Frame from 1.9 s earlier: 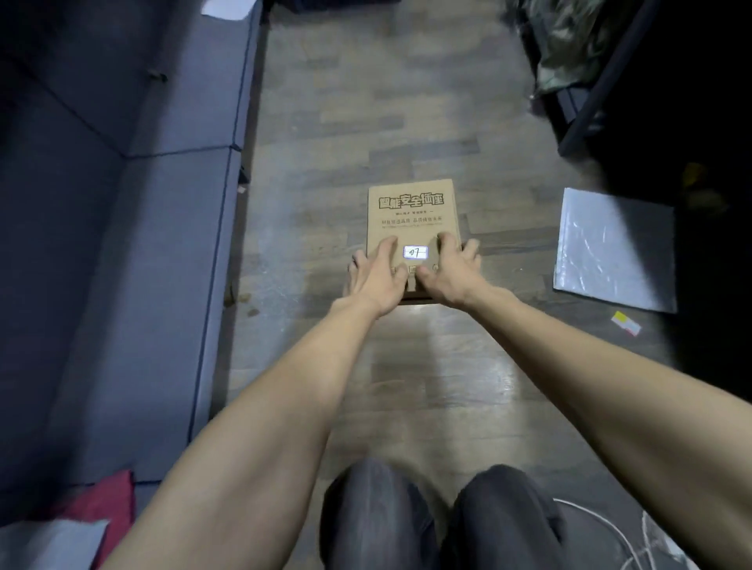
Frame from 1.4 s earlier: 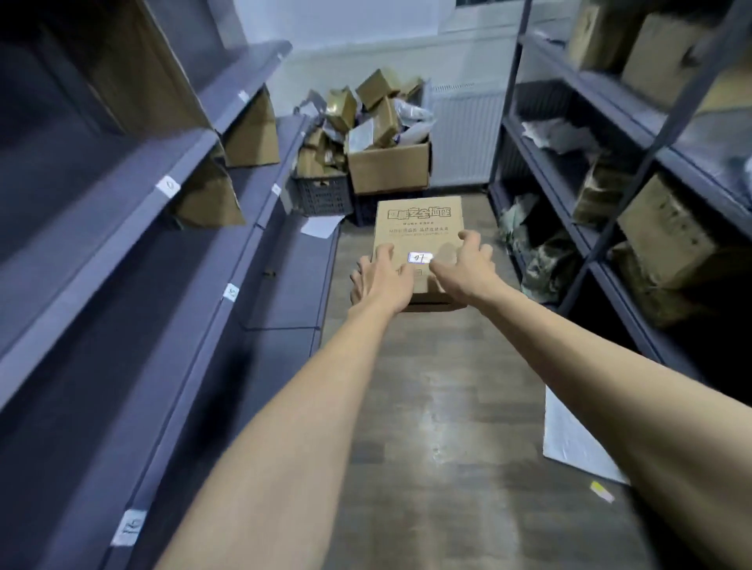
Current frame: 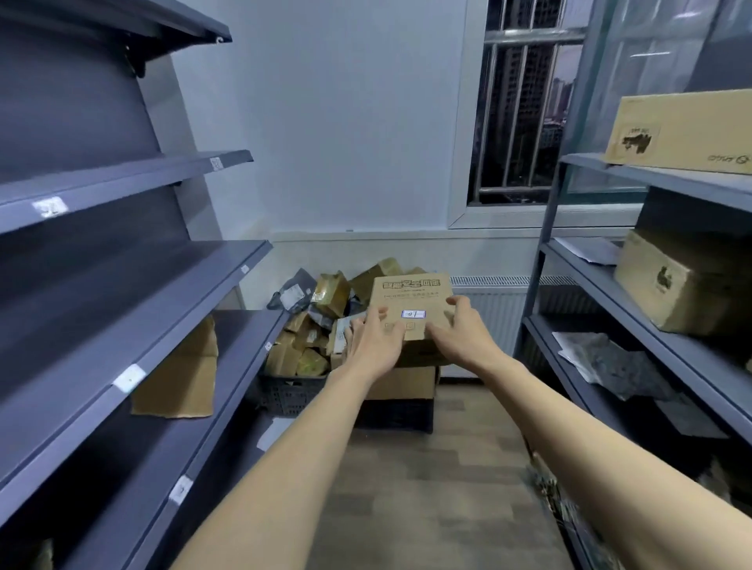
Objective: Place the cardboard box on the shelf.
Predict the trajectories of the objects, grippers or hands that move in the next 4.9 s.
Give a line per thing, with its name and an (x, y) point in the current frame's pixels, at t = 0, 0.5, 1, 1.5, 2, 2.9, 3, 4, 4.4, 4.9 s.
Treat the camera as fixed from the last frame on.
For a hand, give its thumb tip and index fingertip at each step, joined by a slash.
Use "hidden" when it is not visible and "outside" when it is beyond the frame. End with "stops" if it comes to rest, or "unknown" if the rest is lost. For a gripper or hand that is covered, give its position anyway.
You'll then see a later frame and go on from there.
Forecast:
flat printed cardboard box labeled 07: (412, 315) (398, 254) (367, 222) (361, 206) (361, 196) (355, 209) (353, 207) (323, 166) (296, 142) (260, 145)
left hand: (400, 322)/(385, 305) (393, 255)/(384, 248) (364, 224)/(351, 217) (356, 199)/(342, 197) (367, 193)/(357, 185) (356, 203)/(337, 205) (350, 202)/(337, 204) (315, 171)/(303, 165) (291, 152)/(272, 143) (256, 160)/(240, 149)
right hand: (426, 323)/(447, 300) (406, 254)/(419, 248) (373, 227)/(382, 221) (367, 205)/(375, 207) (366, 184)/(356, 198) (359, 204)/(355, 205) (360, 207)/(362, 208) (336, 172)/(336, 165) (312, 153)/(309, 141) (282, 158)/(271, 146)

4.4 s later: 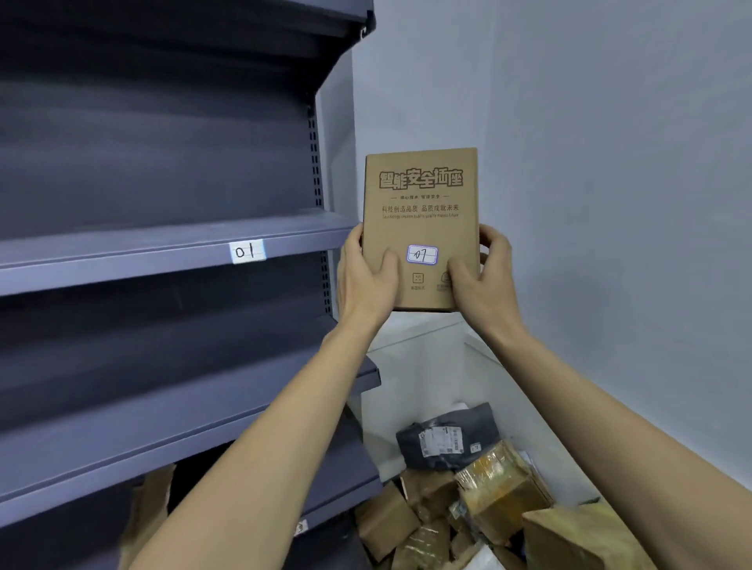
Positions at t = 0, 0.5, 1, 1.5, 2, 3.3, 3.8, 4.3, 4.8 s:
flat printed cardboard box labeled 07: (422, 229) (248, 236) outside outside hidden hidden hidden hidden hidden
left hand: (391, 251)/(369, 224) (211, 272)/(188, 243) outside outside unknown
right hand: (457, 259)/(471, 228) (299, 274)/(313, 237) (27, 358)/(17, 299) outside unknown

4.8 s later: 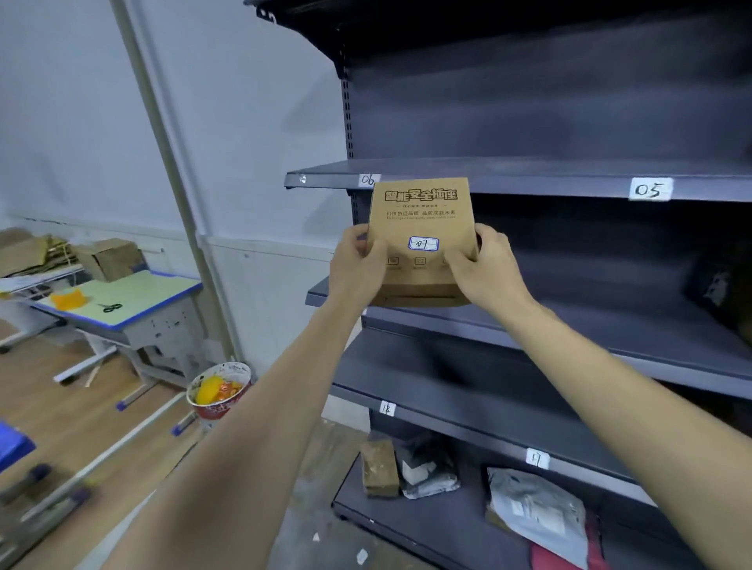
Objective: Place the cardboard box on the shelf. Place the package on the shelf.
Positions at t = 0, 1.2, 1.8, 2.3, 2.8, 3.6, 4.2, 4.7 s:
flat printed cardboard box labeled 07: (421, 241) (395, 273) (370, 257) (366, 254) (365, 258) hidden hidden hidden
left hand: (378, 241)/(375, 229) (382, 278)/(375, 267) (357, 256)/(359, 254) (353, 255)/(361, 255) (444, 270)/(450, 267) outside unknown
right hand: (445, 246)/(447, 238) (401, 284)/(415, 280) (371, 260)/(388, 259) (366, 258)/(387, 255) (451, 277)/(474, 279) outside unknown

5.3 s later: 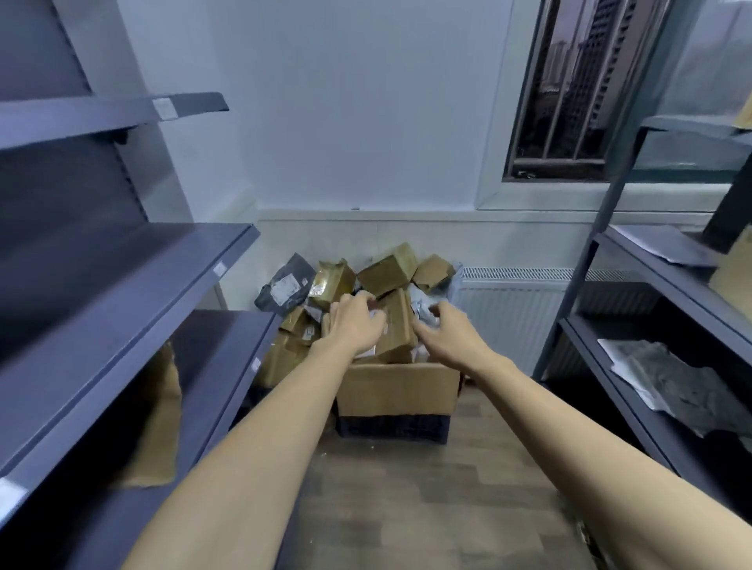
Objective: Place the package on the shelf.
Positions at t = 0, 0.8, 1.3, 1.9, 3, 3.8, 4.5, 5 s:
long package wrapped in yellowish tape: (388, 270) (388, 270) (387, 264) (389, 274) (386, 205) (387, 221) (381, 215) (374, 203)
left hand: (379, 312)/(372, 299) (381, 235)/(374, 233) (371, 251)/(368, 253) (382, 267)/(375, 274) (381, 184)/(365, 201) (373, 213)/(373, 216) (383, 199)/(369, 195) (372, 181)/(356, 176)
right hand: (417, 319)/(428, 313) (391, 232)/(398, 232) (384, 247)/(396, 249) (390, 261)/(399, 255) (384, 188)/(386, 181) (378, 217)/(377, 207) (379, 210)/(390, 205) (386, 192)/(398, 190)

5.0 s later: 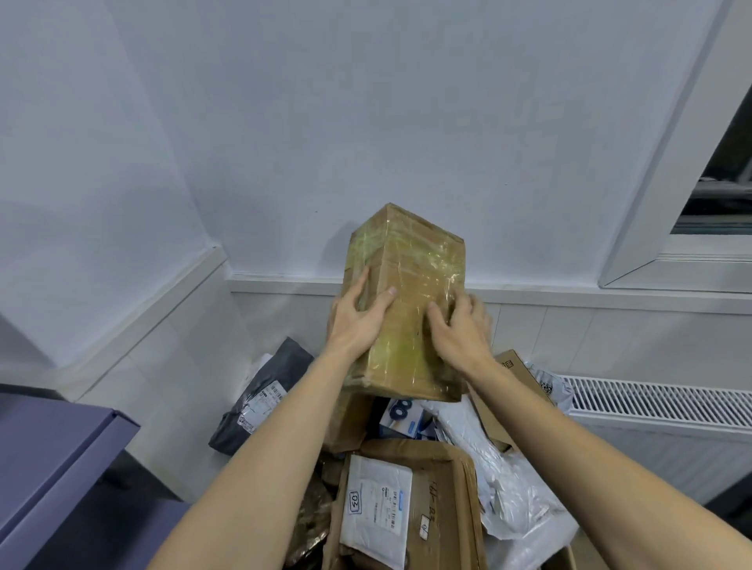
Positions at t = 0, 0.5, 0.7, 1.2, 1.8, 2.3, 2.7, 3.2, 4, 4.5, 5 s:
long package wrapped in yellowish tape: (405, 303) (392, 319) (385, 322) (405, 336) (391, 345) (388, 329) (385, 311) (361, 327) (407, 240) (391, 208) (350, 309)
left hand: (399, 283)/(366, 261) (402, 309)/(352, 285) (406, 295)/(357, 279) (403, 292)/(361, 297) (377, 313)/(364, 317) (354, 309)/(350, 290) (345, 298)/(347, 275) (357, 292)/(376, 270) (378, 257)/(373, 248) (347, 243)/(366, 240) (303, 325)/(322, 323)
right hand: (430, 301)/(456, 285) (423, 313)/(440, 271) (415, 308)/(423, 275) (418, 304)/(401, 271) (405, 312)/(429, 292) (402, 319)/(422, 286) (392, 310)/(412, 292) (388, 293)/(410, 231) (436, 257)/(423, 284) (434, 231)/(421, 218) (387, 307)/(388, 287)

